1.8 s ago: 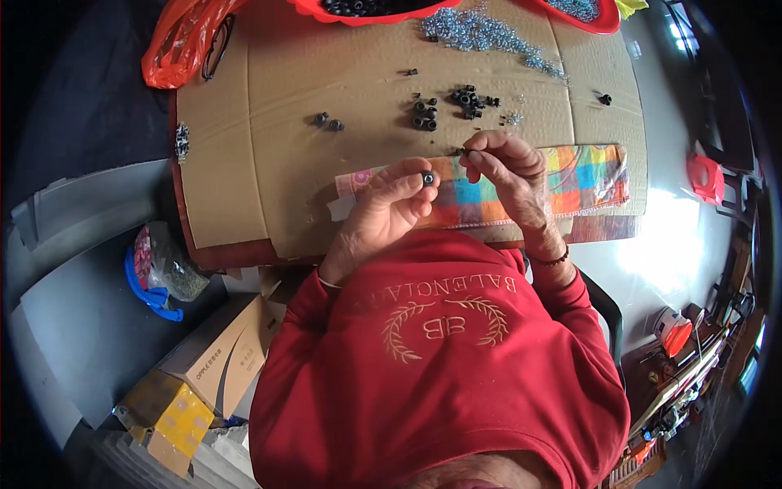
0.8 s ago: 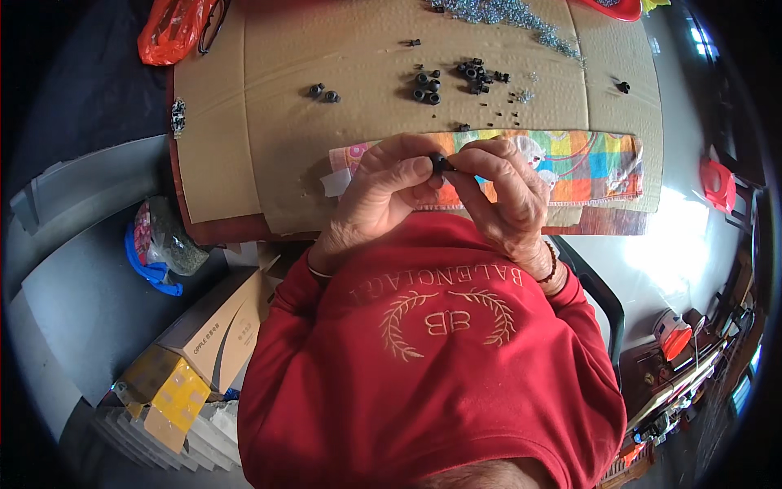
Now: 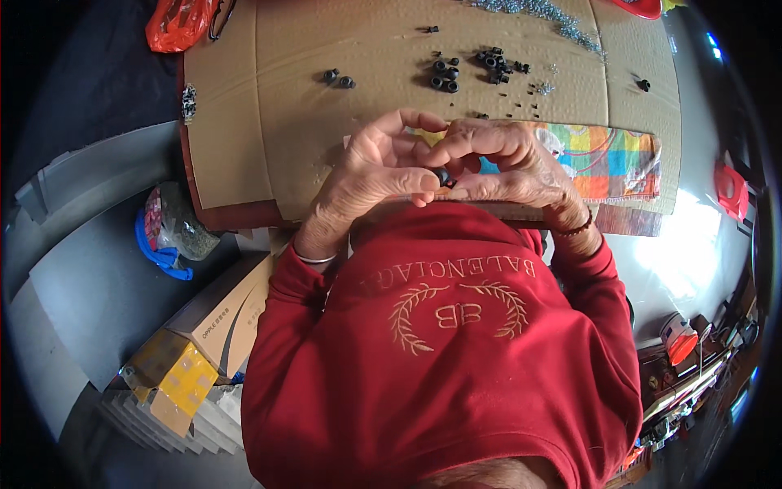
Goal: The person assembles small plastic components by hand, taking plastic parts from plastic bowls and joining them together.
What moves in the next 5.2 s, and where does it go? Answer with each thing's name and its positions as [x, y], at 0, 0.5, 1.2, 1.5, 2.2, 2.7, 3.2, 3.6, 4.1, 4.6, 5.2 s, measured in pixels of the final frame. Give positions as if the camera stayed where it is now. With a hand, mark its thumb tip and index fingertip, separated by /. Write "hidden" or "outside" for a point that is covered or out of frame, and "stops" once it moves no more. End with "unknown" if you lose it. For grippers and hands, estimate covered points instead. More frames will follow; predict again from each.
black plastic cylindrical housing: [440, 176] [430, 271] [414, 162] [406, 142] hidden hidden hidden hidden hidden hidden hidden
small black plastic plunger: hidden hidden [424, 164] [419, 142] hidden hidden hidden hidden hidden hidden hidden
black plastic cylindrical housing: hidden hidden hidden hidden hidden hidden hidden hidden [481, 70] [460, 64] [492, 119]
small metal spring: hidden hidden hidden hidden hidden hidden hidden hidden hidden [577, 119] [510, 125]
left hand: [433, 179]/[439, 127] [423, 267]/[426, 211] [401, 168]/[395, 138] [398, 156]/[387, 130] [371, 94]/[357, 81] [478, 56]/[472, 35] [481, 73]/[476, 56] [474, 77]/[475, 58] [481, 80]/[476, 59] [447, 73]/[447, 46] [477, 119]/[485, 95]
right hand: [454, 201]/[433, 170] [442, 285]/[426, 272] [434, 185]/[426, 156] [426, 167]/[423, 144] [553, 135]/[557, 123] [597, 127]/[602, 118] [592, 70]/[594, 61] [608, 72]/[609, 66] [595, 111]/[599, 100] [586, 132]/[587, 124] [517, 148]/[524, 145]

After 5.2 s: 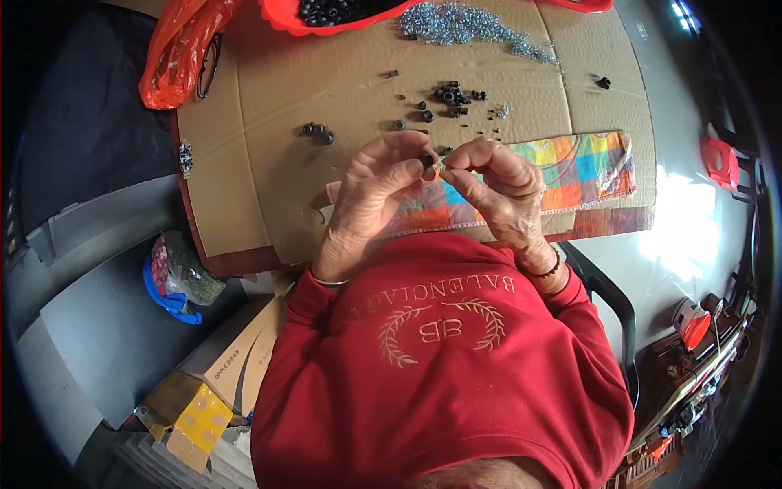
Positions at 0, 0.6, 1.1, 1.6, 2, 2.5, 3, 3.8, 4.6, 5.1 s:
black plastic cylindrical housing: [426, 160] [443, 208] [438, 198] [434, 196] [432, 194] [444, 236] [428, 205] [425, 214] [409, 183] [414, 186]
small black plastic plunger: [447, 149] [447, 149] [447, 149] [447, 149] [447, 149] [447, 149] [447, 149] hidden [448, 178] [446, 181]
left hand: [414, 163]/[420, 142] [433, 206]/[436, 194] [428, 195]/[435, 186] [419, 196]/[432, 187] [416, 192]/[430, 185] [438, 241]/[444, 229] [417, 204]/[428, 189] [407, 213]/[419, 203] [392, 182]/[406, 168] [391, 184]/[407, 170]
right hand: [449, 180]/[453, 176] [453, 224]/[466, 216] [451, 205]/[461, 198] [446, 208]/[453, 196] [442, 205]/[450, 195] [444, 253]/[453, 231] [466, 160]/[456, 147] [447, 162]/[443, 151] [445, 186]/[445, 173] [443, 187]/[445, 174]

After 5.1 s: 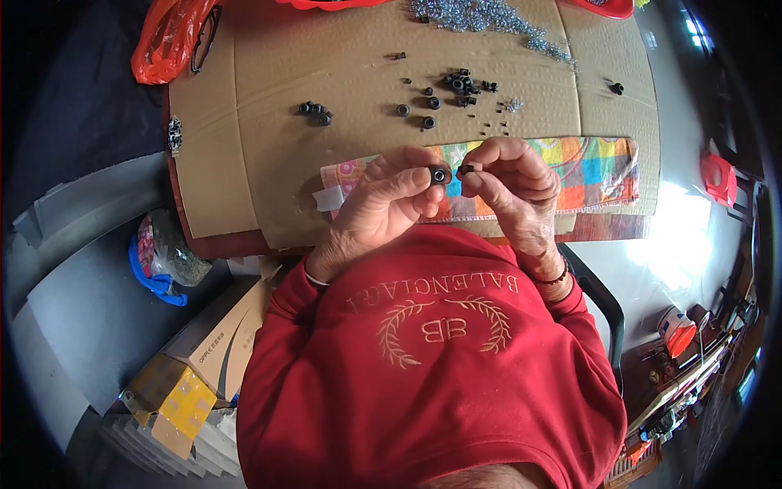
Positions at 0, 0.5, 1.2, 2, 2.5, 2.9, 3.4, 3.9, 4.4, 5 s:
black plastic cylindrical housing: [439, 175] [435, 177] [434, 181] [426, 184] [391, 274] [362, 212] [335, 155] [318, 117] hidden hidden
small black plastic plunger: [464, 171] [451, 181] [444, 186] [435, 190] hidden hidden hidden hidden hidden hidden
left hand: [413, 170]/[431, 156] [413, 173]/[428, 162] [416, 178]/[426, 169] [411, 181]/[418, 171] [377, 274]/[395, 217] [345, 338]/[356, 291] [291, 157]/[281, 149] [319, 131]/[305, 119] [407, 160]/[401, 140] [417, 117]/[414, 98]
right hand: [470, 180]/[475, 166] [461, 186]/[469, 177] [449, 194]/[458, 181] [441, 202]/[445, 185] [399, 301]/[386, 258] [340, 361]/[339, 347] [422, 203]/[417, 185] [566, 136]/[566, 123] [530, 130]/[529, 115] [534, 131]/[537, 119]

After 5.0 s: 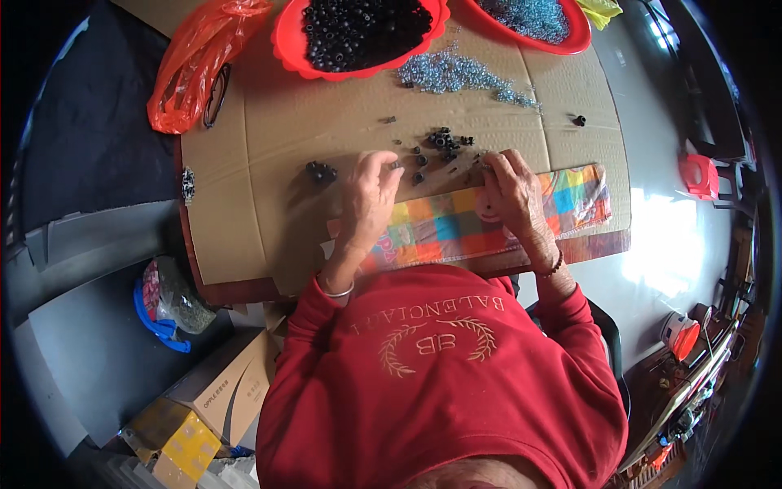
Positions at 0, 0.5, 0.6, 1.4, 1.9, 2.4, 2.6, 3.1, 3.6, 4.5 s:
black plastic cylindrical housing: [395, 165] [415, 195] [412, 200] [414, 199] hidden hidden hidden hidden hidden hidden
small metal spring: hidden hidden hidden [488, 159] [457, 187] [465, 187] [458, 189] [459, 186] [465, 181] hidden
left hand: [397, 172]/[393, 158] [412, 198]/[414, 187] [409, 203]/[412, 193] [415, 198]/[420, 185] [451, 187]/[449, 186] [460, 183]/[459, 193] [452, 181]/[453, 195] [459, 192]/[455, 180] [461, 188]/[457, 187] [481, 157]/[483, 152]
right hand: [487, 171]/[487, 161] [499, 161]/[496, 150] [495, 167]/[492, 158] [496, 169]/[495, 162] [462, 190]/[463, 172] [467, 200]/[473, 186] [461, 201]/[467, 188] [470, 184]/[469, 180] [471, 191]/[474, 186] [511, 165]/[514, 160]

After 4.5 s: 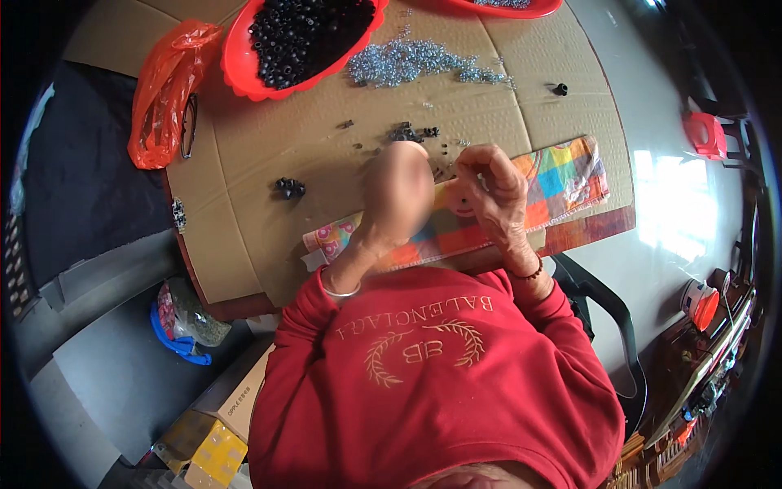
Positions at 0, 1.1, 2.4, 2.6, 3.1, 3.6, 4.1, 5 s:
black plastic cylindrical housing: hidden [343, 219] [362, 216] [367, 218] [359, 228] [365, 230] [369, 272] [322, 263]
small metal spring: hidden hidden [399, 213] [406, 211] [379, 228] [372, 234] hidden hidden
left hand: [424, 166]/[424, 160] [330, 226]/[343, 205] [353, 223]/[357, 203] [357, 225]/[362, 205] [349, 237]/[351, 216] [353, 234]/[360, 219] [362, 274]/[367, 264] [312, 267]/[319, 254]
right hand: [461, 168]/[464, 162] [441, 173]/[438, 164] [409, 214]/[407, 208] [414, 210]/[411, 206] [386, 233]/[386, 224] [379, 241]/[380, 234] [372, 280]/[377, 267] [337, 178]/[340, 171]

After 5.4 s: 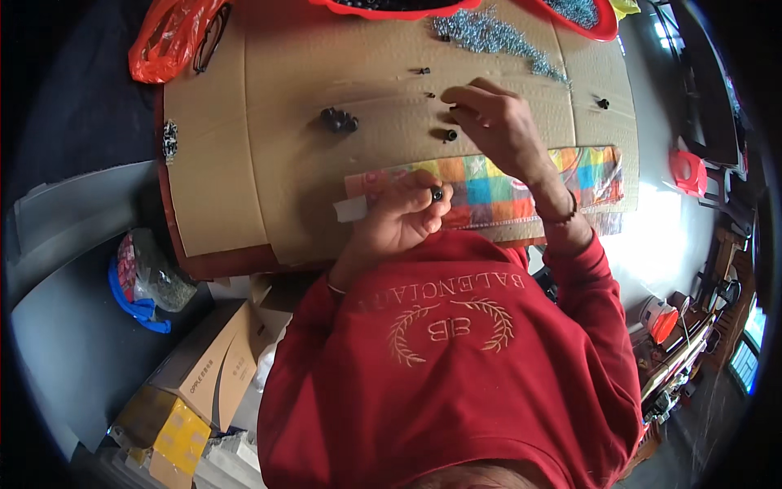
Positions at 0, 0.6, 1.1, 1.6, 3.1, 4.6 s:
black plastic cylindrical housing: [436, 193] [455, 191] [499, 187] [502, 184] [478, 271] [459, 183]
small black plastic plunger: hidden [498, 164] [524, 184] [518, 190] hidden [477, 188]
left hand: [419, 198]/[433, 182] [441, 191]/[451, 177] [485, 187]/[495, 176] [486, 181]/[494, 170] [477, 269]/[477, 219] [442, 182]/[448, 171]
right hand: [455, 114]/[448, 100] [504, 166]/[501, 156] [531, 190]/[528, 178] [523, 203]/[529, 194] [482, 303]/[474, 260] [483, 196]/[484, 182]

